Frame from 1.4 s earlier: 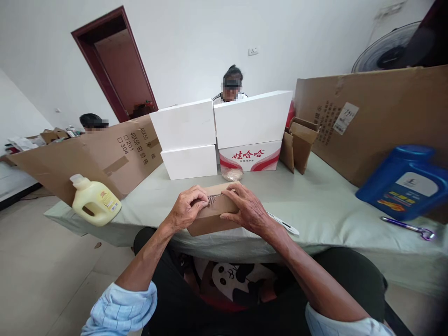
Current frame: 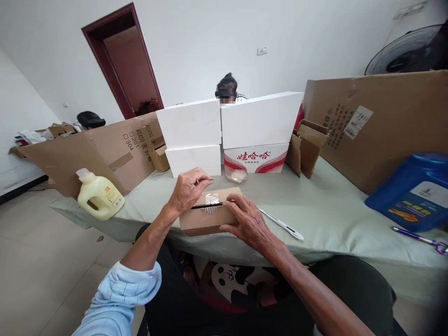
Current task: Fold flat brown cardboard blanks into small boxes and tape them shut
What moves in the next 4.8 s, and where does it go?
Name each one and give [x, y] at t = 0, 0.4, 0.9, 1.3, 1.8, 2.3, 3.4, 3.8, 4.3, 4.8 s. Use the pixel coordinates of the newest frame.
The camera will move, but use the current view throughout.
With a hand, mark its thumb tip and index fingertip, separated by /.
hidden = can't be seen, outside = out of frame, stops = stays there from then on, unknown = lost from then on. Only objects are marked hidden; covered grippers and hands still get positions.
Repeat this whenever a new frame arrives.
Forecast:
small brown cardboard box: [210, 214] [215, 229] [214, 232] [214, 233] [215, 234] [215, 235] [218, 234] [219, 235] [216, 235] [214, 233]
piece of clear tape: [212, 199] [212, 199] [214, 220] [215, 221] [217, 223] [218, 227] [219, 227] [219, 226] [211, 218] [204, 196]
left hand: [212, 182]/[212, 188] [208, 196]/[208, 201] [212, 221]/[210, 220] [217, 225]/[213, 224] [220, 226]/[213, 227] [218, 231]/[221, 229] [216, 228]/[215, 233] [213, 226]/[212, 233] [210, 214]/[209, 223] [207, 191]/[201, 199]
right hand: [222, 223]/[221, 207] [225, 240]/[225, 229] [223, 244]/[228, 224] [224, 244]/[230, 222] [224, 244]/[230, 223] [225, 244]/[232, 222] stops

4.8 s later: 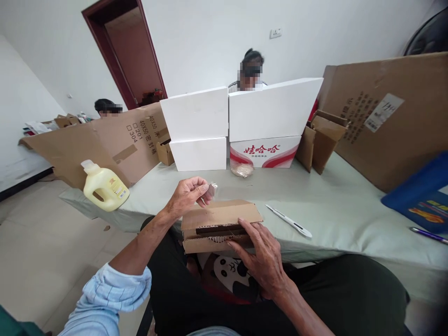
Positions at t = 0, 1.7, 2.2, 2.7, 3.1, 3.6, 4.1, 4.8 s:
small brown cardboard box: [220, 228] hidden [226, 204] [220, 201] [223, 209] [222, 211] [220, 212] [222, 209]
piece of clear tape: [211, 190] [245, 172] hidden hidden hidden hidden hidden hidden
left hand: [214, 184]/[207, 193] [245, 176]/[243, 173] [209, 173]/[215, 171] [211, 201]/[210, 205] [212, 203]/[210, 208] [212, 203]/[211, 208] [206, 199]/[211, 200] [194, 231]/[208, 201]

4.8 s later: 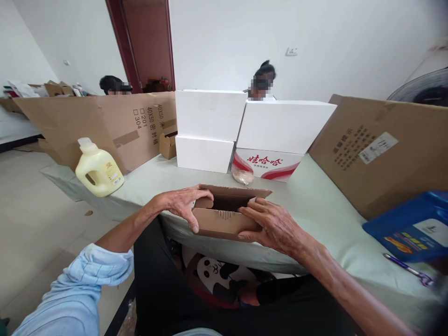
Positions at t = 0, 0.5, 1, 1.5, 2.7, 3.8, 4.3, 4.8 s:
small brown cardboard box: [227, 214] [242, 223] [248, 234] [244, 224] [276, 225] [330, 168] [309, 168] [313, 167]
left hand: [196, 233]/[213, 203] [201, 237]/[204, 204] [203, 220]/[188, 209] [209, 193]/[192, 185] [222, 193]/[211, 167] [207, 210]/[206, 210] stops
right hand: [236, 232]/[238, 214] [269, 225]/[271, 208] [276, 245]/[292, 229] [267, 247]/[268, 257] [304, 265]/[310, 287] [329, 187]/[324, 189] [307, 174]/[310, 179] [295, 193]/[297, 207]

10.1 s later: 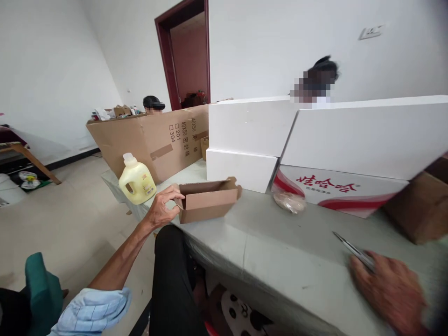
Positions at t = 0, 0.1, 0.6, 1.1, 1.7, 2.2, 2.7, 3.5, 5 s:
small brown cardboard box: [207, 202] [224, 216] [259, 266] [262, 269] [259, 264] [260, 268] [262, 256] [270, 270] [263, 269]
white utility knife: [357, 253] [357, 253] [357, 253] [357, 253] [357, 253] [357, 253] [357, 253] [357, 253] [307, 275]
left hand: [174, 205]/[185, 200] [183, 217]/[195, 211] [210, 255]/[221, 245] [217, 254]/[216, 254] [219, 252]/[226, 224] [213, 267]/[222, 256] [204, 257]/[215, 234] [222, 273]/[236, 231] [224, 287]/[240, 250]
right hand: [350, 244]/[357, 254] [333, 248]/[340, 249] [322, 286]/[325, 252] [302, 294]/[305, 289] [310, 279]/[305, 260] [311, 318]/[305, 314] [320, 271]/[330, 291] [299, 246]/[299, 251] [337, 313]/[320, 297]

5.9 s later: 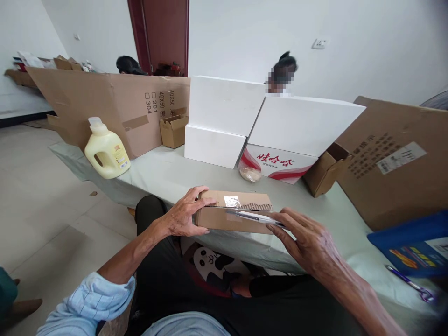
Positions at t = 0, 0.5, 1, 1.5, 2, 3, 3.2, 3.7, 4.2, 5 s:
white utility knife: [256, 217] [253, 212] [267, 208] [283, 220] [304, 233] stops
left hand: [206, 229]/[217, 201] [205, 230]/[217, 201] [203, 226]/[213, 199] [200, 230]/[215, 197] [200, 228]/[219, 199] [229, 202]/[231, 205] [230, 201]/[232, 205] [229, 200]/[228, 206] [220, 203]/[226, 201] [227, 199]/[226, 207]
right hand: [272, 224]/[264, 218] [267, 220]/[262, 221] [286, 212]/[281, 218] [290, 224]/[287, 221] [242, 220]/[241, 210] [244, 203]/[236, 204] [244, 203]/[236, 203] [244, 205]/[237, 208] [243, 214]/[238, 216] [242, 216]/[239, 202]

